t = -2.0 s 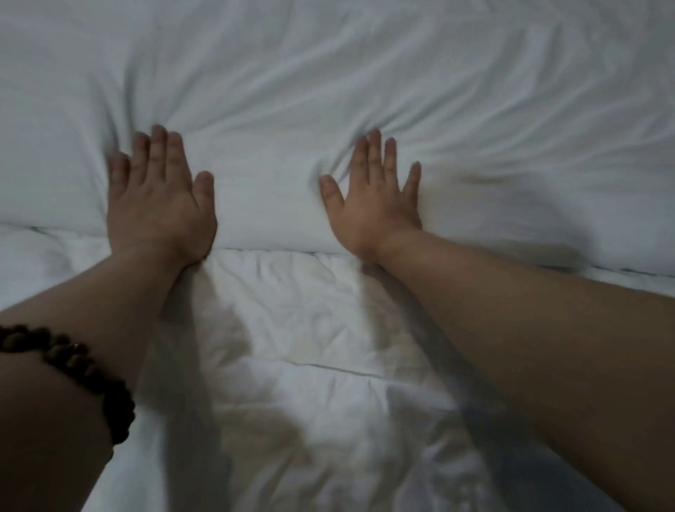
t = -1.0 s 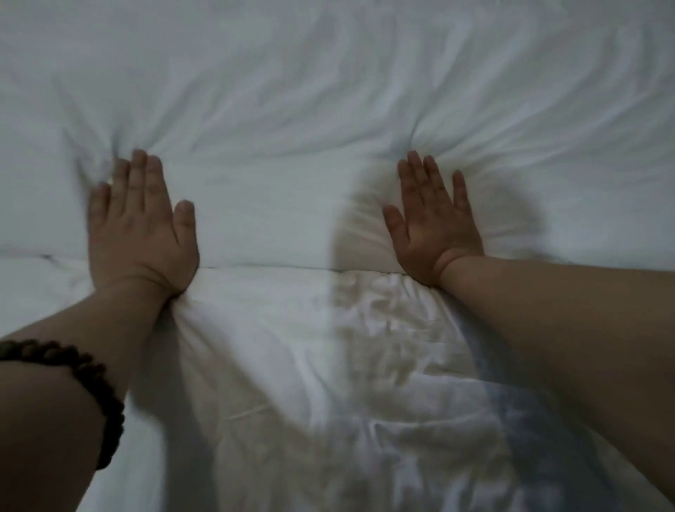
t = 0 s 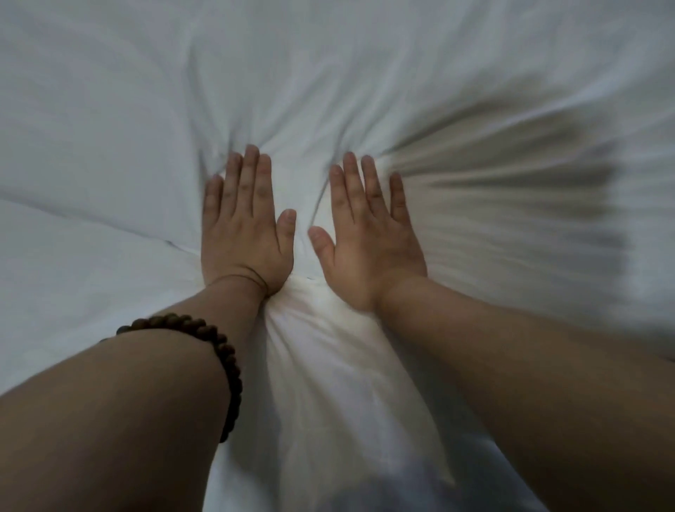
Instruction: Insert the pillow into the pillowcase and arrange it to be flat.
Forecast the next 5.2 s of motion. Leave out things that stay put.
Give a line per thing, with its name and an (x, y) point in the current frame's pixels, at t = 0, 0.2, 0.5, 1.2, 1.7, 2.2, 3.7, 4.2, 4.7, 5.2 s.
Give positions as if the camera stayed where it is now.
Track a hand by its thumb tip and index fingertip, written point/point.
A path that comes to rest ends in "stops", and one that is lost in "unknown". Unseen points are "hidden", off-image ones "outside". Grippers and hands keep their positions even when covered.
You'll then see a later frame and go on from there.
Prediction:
white duvet: (337, 116) (337, 116) (337, 116) (337, 116) (337, 116) (337, 116) (339, 170) (299, 189) (192, 150) (151, 125)
left hand: (283, 209)/(253, 156) (283, 208)/(255, 155) (284, 210)/(254, 156) (162, 164)/(139, 109) outside outside (86, 184)/(125, 204) (17, 167)/(48, 172) outside outside
right hand: (316, 223)/(342, 167) (312, 226)/(335, 170) (311, 228)/(335, 170) (253, 201)/(295, 156) (46, 159)/(81, 106) outside outside outside outside outside

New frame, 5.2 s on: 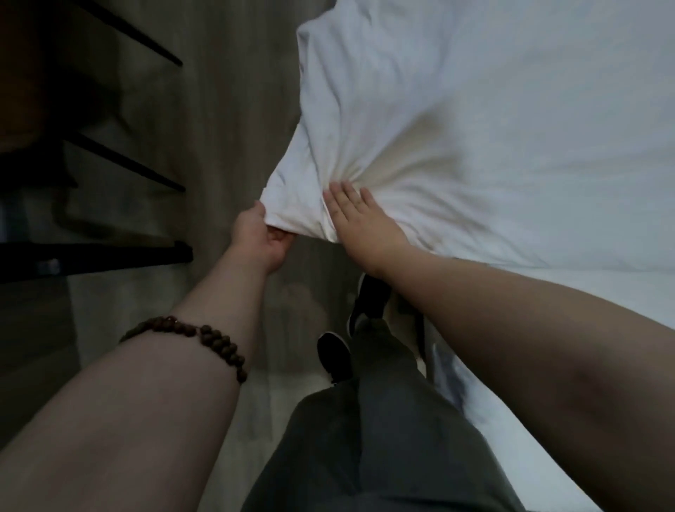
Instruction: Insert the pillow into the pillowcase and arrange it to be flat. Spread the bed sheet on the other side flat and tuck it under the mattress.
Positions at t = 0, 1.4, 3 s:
white duvet: (496, 127) outside outside
left hand: (265, 204)/(283, 201) outside unknown
right hand: (348, 220)/(331, 189) outside outside

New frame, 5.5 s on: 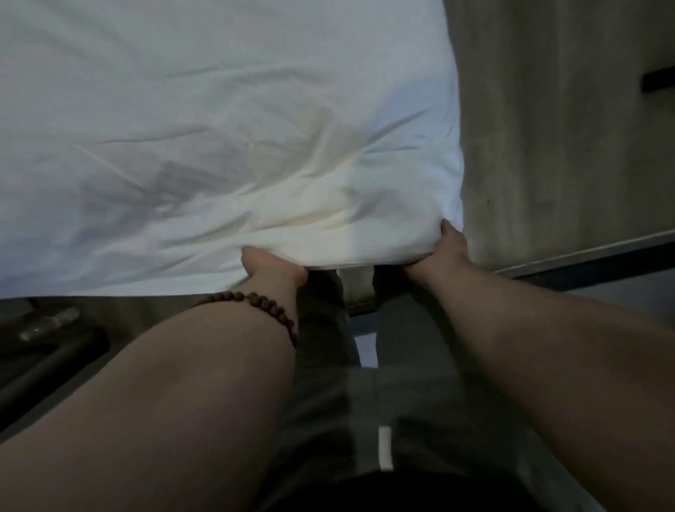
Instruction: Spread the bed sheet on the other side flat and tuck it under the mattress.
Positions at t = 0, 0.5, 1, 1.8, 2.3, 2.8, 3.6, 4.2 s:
white duvet: (232, 137) outside outside hidden hidden hidden hidden hidden
left hand: (305, 245)/(289, 250) (129, 204)/(36, 215) unknown

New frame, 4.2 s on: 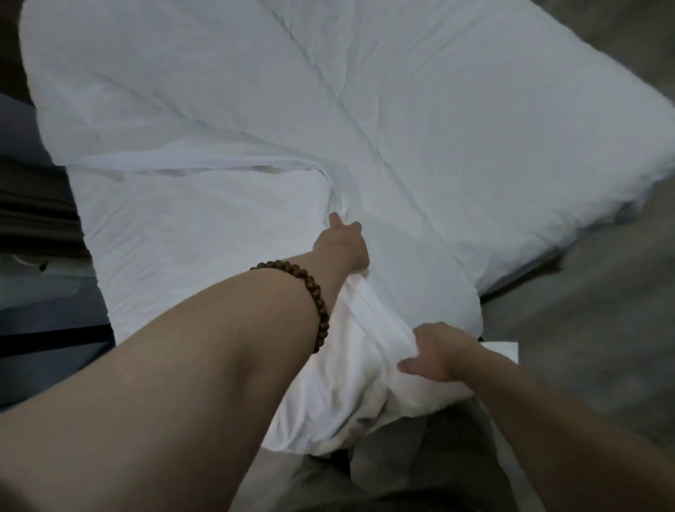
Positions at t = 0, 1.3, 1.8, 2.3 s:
white duvet: (316, 179) (190, 298) (217, 286) (221, 299)
left hand: (353, 255)/(351, 235) (72, 450)/(83, 428) (174, 387)/(188, 367) (175, 383)/(178, 384)
right hand: (395, 360)/(414, 335) (126, 507)/(138, 497) (193, 445)/(235, 420) (220, 446)/(233, 430)

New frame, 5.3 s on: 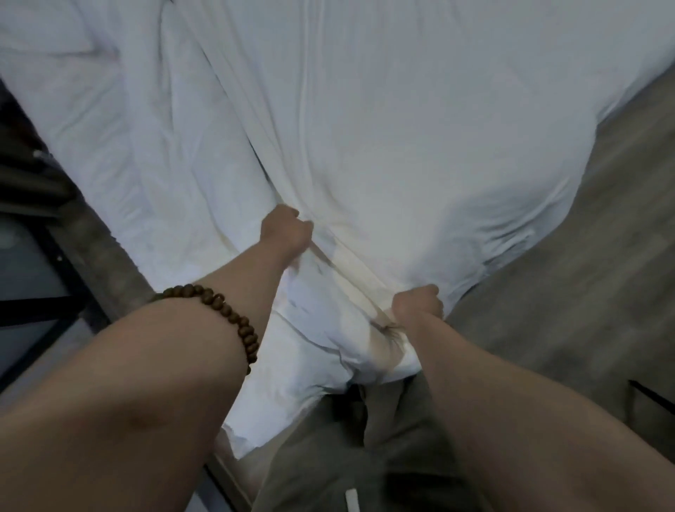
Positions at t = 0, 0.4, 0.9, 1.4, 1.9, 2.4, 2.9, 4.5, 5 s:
white duvet: (348, 148) (295, 69) (295, 69) (295, 69) (295, 69) (295, 69) outside outside outside
left hand: (308, 222)/(299, 221) (150, 243)/(150, 237) outside/(2, 241) outside outside outside outside unknown
right hand: (408, 301)/(426, 296) (327, 278)/(343, 266) (164, 304)/(184, 285) (18, 228)/(52, 214) (22, 146)/(53, 143) (62, 10)/outside outside outside unknown

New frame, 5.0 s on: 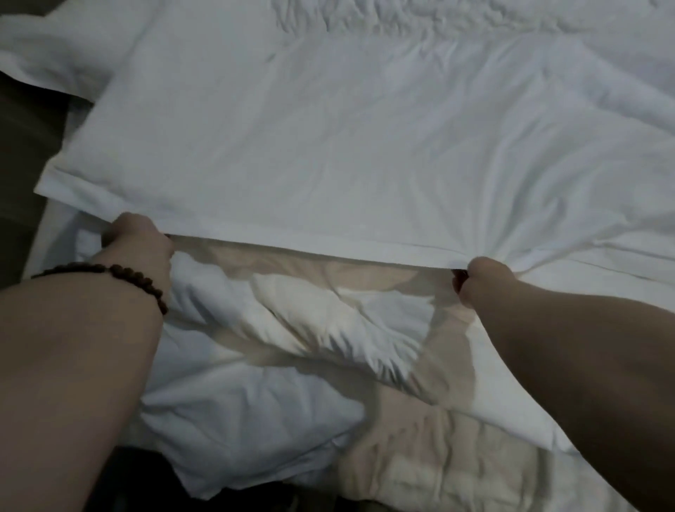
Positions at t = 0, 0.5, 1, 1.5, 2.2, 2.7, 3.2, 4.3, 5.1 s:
white duvet: (401, 183) (445, 201) (621, 241) outside outside outside outside outside outside

